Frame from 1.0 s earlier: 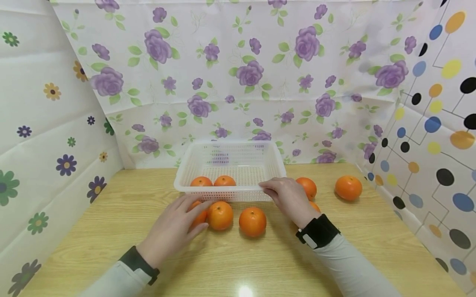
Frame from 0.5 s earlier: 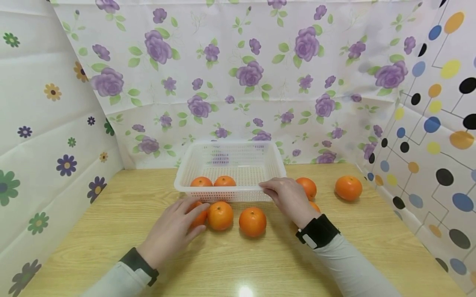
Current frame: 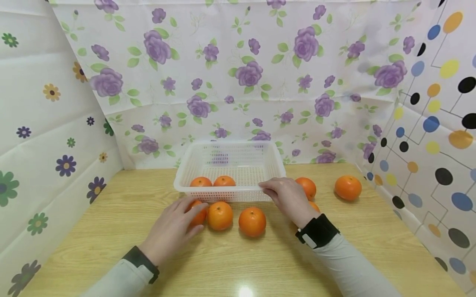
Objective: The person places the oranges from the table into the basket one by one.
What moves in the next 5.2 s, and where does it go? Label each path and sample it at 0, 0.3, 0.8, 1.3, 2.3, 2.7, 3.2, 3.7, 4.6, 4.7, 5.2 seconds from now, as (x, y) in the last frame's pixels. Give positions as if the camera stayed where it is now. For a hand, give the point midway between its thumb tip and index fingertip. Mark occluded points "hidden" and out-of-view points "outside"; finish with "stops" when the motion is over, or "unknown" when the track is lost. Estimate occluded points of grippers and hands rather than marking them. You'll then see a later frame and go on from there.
orange: (196, 214) (196, 214) (197, 210) (197, 210) (196, 212) (196, 213) (203, 208) (202, 201) (196, 179) (196, 176) (201, 167)
left hand: (204, 214) (203, 213) (203, 211) (202, 212) (201, 215) (200, 216) (208, 211) (207, 205) (200, 183) (201, 181) (205, 171)

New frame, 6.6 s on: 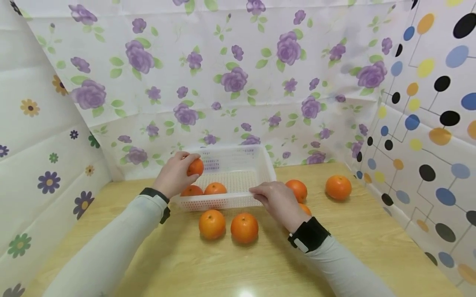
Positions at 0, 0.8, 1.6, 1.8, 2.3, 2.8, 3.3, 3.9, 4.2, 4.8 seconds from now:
orange: (194, 167) (197, 168) (196, 173) stops
left hand: (198, 165) (199, 166) (200, 171) stops

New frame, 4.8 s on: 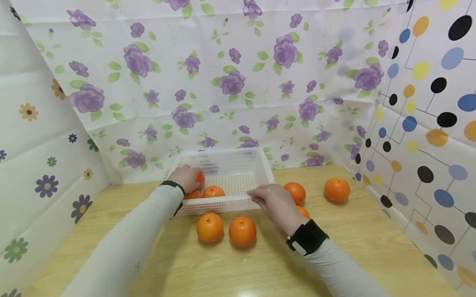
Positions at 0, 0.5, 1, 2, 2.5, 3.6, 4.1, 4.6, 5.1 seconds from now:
left hand: (199, 177) (200, 172) (201, 169) (203, 175) (207, 183) (218, 213) (221, 221) (221, 224) (220, 225)

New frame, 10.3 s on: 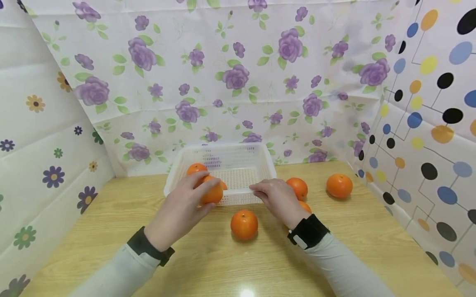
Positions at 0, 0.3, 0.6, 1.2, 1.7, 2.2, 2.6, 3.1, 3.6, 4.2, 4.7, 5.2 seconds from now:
orange: (210, 190) (209, 186) (208, 179) (208, 172) (209, 166) (209, 164) (210, 163) (212, 164) (214, 165) (216, 168) (218, 169) (220, 173)
left hand: (215, 194) (215, 188) (215, 182) (214, 174) (215, 167) (213, 162) (214, 160) (217, 160) (219, 161) (220, 164) (222, 165) (223, 168)

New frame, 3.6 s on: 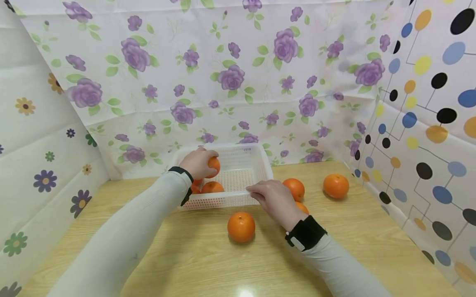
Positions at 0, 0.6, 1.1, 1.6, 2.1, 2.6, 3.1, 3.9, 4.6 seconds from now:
orange: (210, 167) (213, 169) (214, 170) (217, 174) stops
left hand: (215, 163) (217, 166) (218, 167) (220, 169) (220, 172) (219, 168) (216, 163) (204, 175) (197, 188)

